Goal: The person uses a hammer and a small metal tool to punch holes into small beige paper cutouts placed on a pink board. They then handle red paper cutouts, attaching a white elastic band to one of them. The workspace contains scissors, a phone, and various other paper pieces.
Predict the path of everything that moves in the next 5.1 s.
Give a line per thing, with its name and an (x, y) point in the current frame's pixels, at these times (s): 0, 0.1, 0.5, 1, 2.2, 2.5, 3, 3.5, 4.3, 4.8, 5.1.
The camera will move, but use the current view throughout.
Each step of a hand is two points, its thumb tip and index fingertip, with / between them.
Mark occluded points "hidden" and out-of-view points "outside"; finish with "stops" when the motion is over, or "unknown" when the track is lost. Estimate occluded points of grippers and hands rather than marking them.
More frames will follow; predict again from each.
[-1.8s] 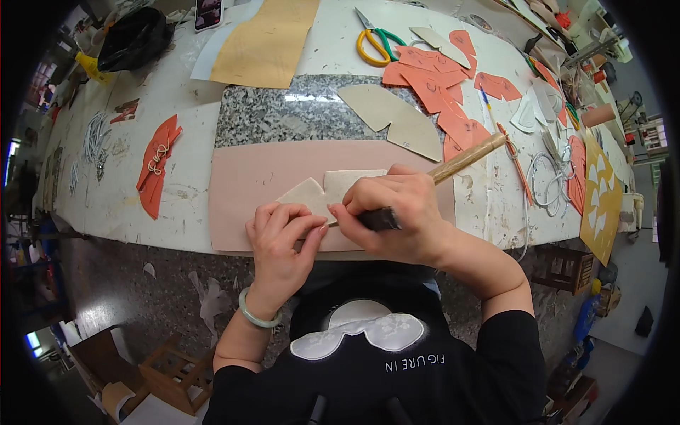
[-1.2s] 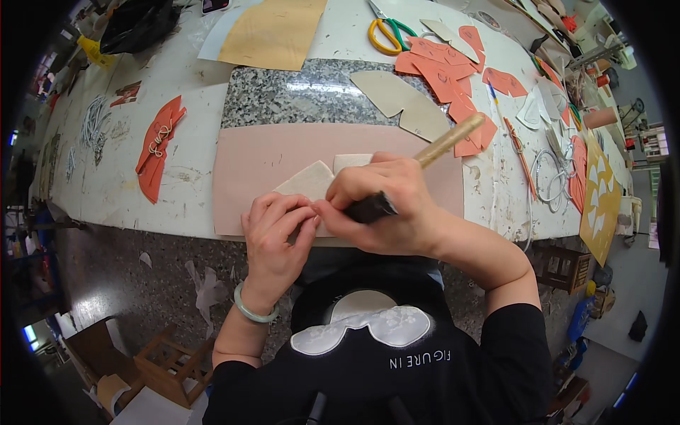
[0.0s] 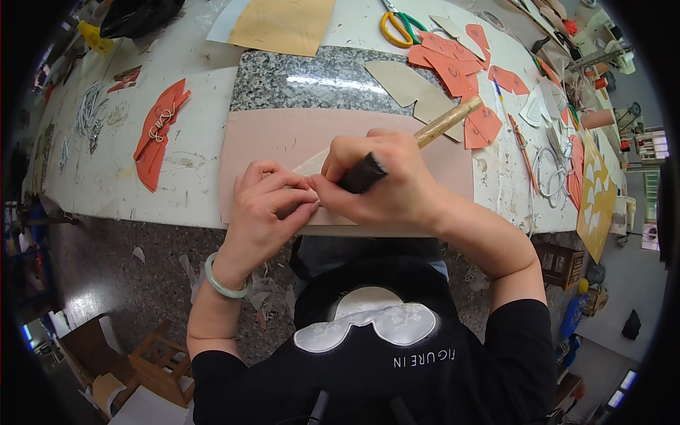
wooden-handled hammer: (402, 149) (394, 150) (384, 153) (381, 150) (358, 145) (356, 140) (343, 134) (371, 144) (437, 129) (469, 122) (471, 129)
beige notched cutout: (317, 167) (313, 165) (309, 167) (307, 166) (289, 170) (286, 169) (279, 157) (314, 157) (354, 156) (367, 148) (363, 146)
left hand: (309, 208)/(309, 198) (308, 207)/(308, 198) (305, 206)/(305, 194) (296, 201)/(300, 192) (282, 191)/(288, 181) (281, 189)/(285, 178) (279, 181)/(278, 172) (267, 159)/(281, 140) (334, 203)/(334, 174) (328, 199)/(340, 181) (313, 170)/(328, 156)
right hand: (318, 178)/(342, 181) (316, 179)/(337, 182) (310, 188)/(328, 190) (307, 184)/(326, 178) (290, 173)/(309, 178) (287, 168)/(306, 171) (275, 166)/(295, 168) (288, 183)/(311, 184) (379, 129)/(398, 140) (416, 105)/(431, 116) (421, 119)/(433, 128)

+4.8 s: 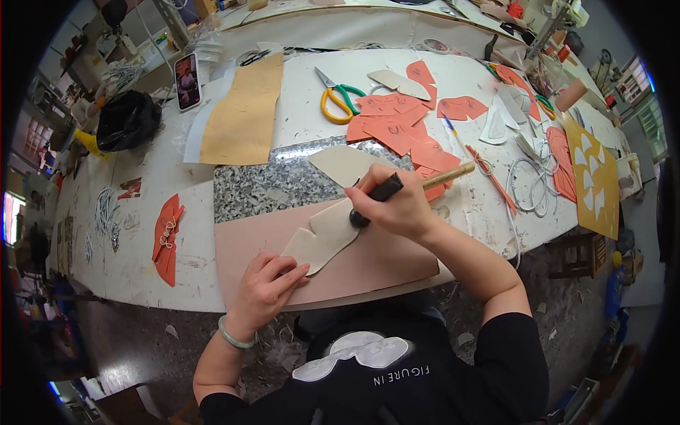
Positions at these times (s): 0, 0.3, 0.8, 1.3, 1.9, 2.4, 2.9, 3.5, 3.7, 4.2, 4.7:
wooden-handled hammer: (402, 189) (409, 193) (470, 226) (474, 232) (447, 223) (420, 239) (417, 242) (400, 249) (392, 248) (382, 249) (372, 248)
beige notched cutout: (324, 236) (321, 235) (244, 179) stops
beige notched cutout: (348, 166) (348, 166) (348, 166) (344, 172) (317, 248) (314, 245) (314, 245) (314, 245) (313, 245) (310, 245) (307, 242)
left hand: (303, 283)/(307, 268) (285, 263)/(292, 251) (339, 182)/(347, 157) (373, 216)/(393, 202) (358, 288)/(361, 277) (358, 283)/(355, 280) (350, 285)/(347, 280) (340, 288)/(338, 281) (336, 290)/(334, 284) (330, 289)/(328, 284) (325, 284)/(324, 280)
right hand: (348, 193)/(365, 197) (358, 201)/(372, 206) (426, 224)/(437, 231) (432, 224)/(441, 232) (399, 248)/(418, 247) (370, 272)/(384, 275) (365, 270)/(380, 273) (349, 273)/(364, 277) (347, 273)/(361, 276) (338, 273)/(352, 274) (329, 271)/(342, 271)

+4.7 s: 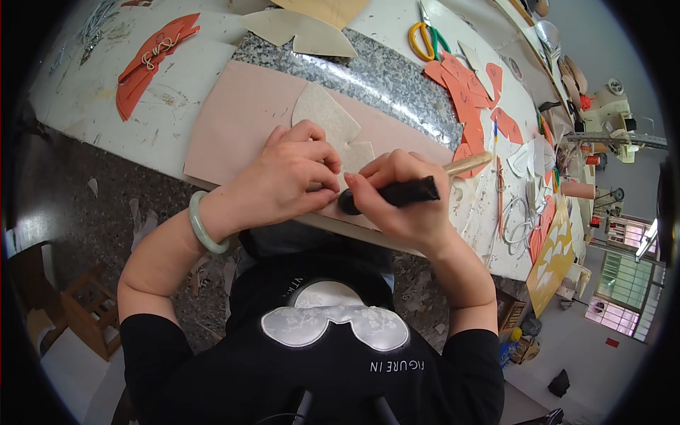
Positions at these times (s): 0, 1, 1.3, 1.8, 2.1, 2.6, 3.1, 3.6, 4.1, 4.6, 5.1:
wooden-handled hammer: (423, 186) (419, 174) (417, 167) (404, 151) (416, 149) (427, 177) (409, 168) (388, 155) (394, 159) (378, 146) (379, 145)
beige notched cutout: (335, 138) (335, 135) (335, 136) (329, 131) (331, 134) (335, 154) (318, 153) (307, 149) (307, 142) (304, 138) (300, 135)
left hand: (326, 196)/(327, 191) (317, 178)/(315, 172) (312, 169)/(310, 163) (301, 155)/(302, 150) (303, 160)/(301, 153) (313, 193)/(313, 184) (297, 197)/(298, 189) (290, 191)/(291, 183) (287, 183)/(287, 174) (278, 176)/(280, 167) (271, 168)/(272, 162)
right hand: (354, 184)/(374, 192) (352, 168)/(372, 177) (346, 162)/(366, 171) (330, 148)/(351, 155) (349, 138)/(368, 149) (350, 161)/(372, 173) (328, 167)/(354, 175) (313, 162)/(332, 168) (302, 164)/(324, 164) (298, 150)/(318, 155) (290, 147)/(311, 153)

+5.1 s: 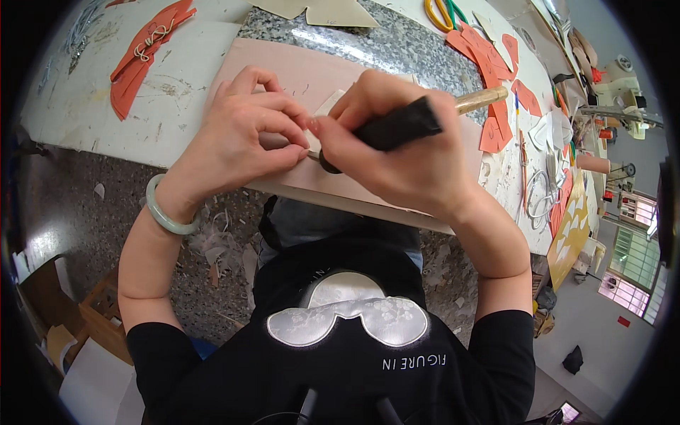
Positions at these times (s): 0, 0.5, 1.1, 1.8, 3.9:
wooden-handled hammer: (420, 119) (392, 109) (393, 104) (555, 173) hidden
beige notched cutout: (327, 110) (325, 100) (380, 77) (374, 69) outside
left hand: (294, 150)/(295, 143) (284, 146)/(287, 139) (252, 94)/(275, 71) (311, 73)/(329, 49) (442, 119)/(444, 96)
right hand: (318, 125)/(343, 130) (311, 121)/(333, 124) (299, 117)/(323, 123) (500, 143)/(508, 156) (546, 27)/(552, 22)

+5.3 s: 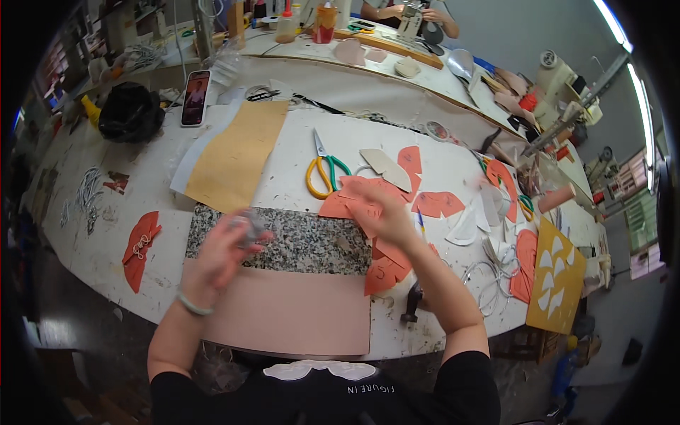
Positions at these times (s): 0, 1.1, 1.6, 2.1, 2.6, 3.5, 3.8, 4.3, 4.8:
wooden-handled hammer: (416, 301) (416, 301) (430, 298) (433, 317) (431, 314) (351, 338) (343, 334) (330, 331) (313, 330)
beige notched cutout: (387, 169) (302, 270) (293, 261) (303, 265) (300, 267) (292, 286) (293, 287) (300, 283) (307, 279)
beige notched cutout: (387, 167) (280, 260) (275, 254) (286, 264) stops
pair of silver metal buckles: (251, 228) (169, 239) stops
left hand: (241, 223)/(248, 212) (300, 281)/(302, 265) (310, 307)/(319, 285) (307, 307)/(306, 287) (294, 294)/(300, 285) (300, 337)/(298, 335) (297, 339)/(293, 336) (287, 337)/(285, 334) (283, 334)/(280, 330)
right hand: (356, 213)/(353, 189) (389, 298)/(403, 266) (424, 301)/(430, 286) (405, 319)/(415, 287) (399, 316)/(410, 291) (317, 342)/(327, 348) (312, 332)/(325, 339) (300, 331)/(311, 337) (293, 328)/(304, 332)

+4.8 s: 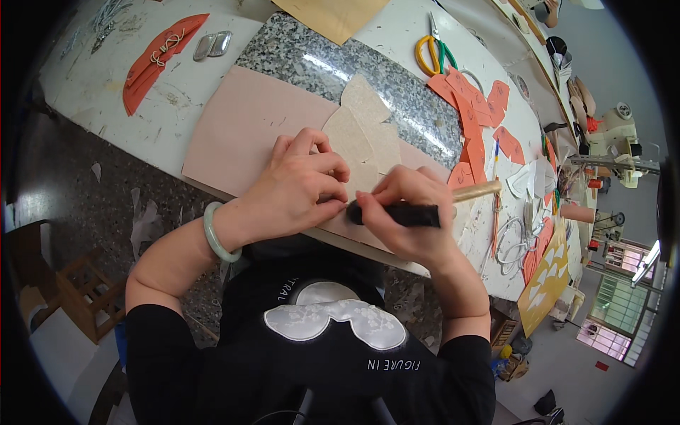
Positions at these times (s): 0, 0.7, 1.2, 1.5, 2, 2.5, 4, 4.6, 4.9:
wooden-handled hammer: (430, 208) (425, 200) (425, 187) (422, 186) (445, 206) (423, 191) (374, 174) (367, 166) (361, 158)
beige notched cutout: (354, 157) (355, 161) (361, 163) (361, 162) (352, 173) (335, 171) (316, 162) stops
left hand: (336, 210)/(333, 203) (333, 197)/(333, 191) (335, 188)/(333, 183) (336, 186)/(331, 181) (333, 196)/(332, 194) (313, 195)/(314, 189) (290, 188)/(290, 179) (285, 181)/(286, 171) (283, 177)/(285, 168)
right hand: (371, 202)/(390, 212) (362, 192)/(382, 201) (363, 180)/(380, 192) (363, 178)/(383, 189) (377, 185)/(398, 200) (356, 180)/(377, 191) (314, 171)/(333, 181) (306, 167)/(327, 175) (308, 161)/(326, 169)

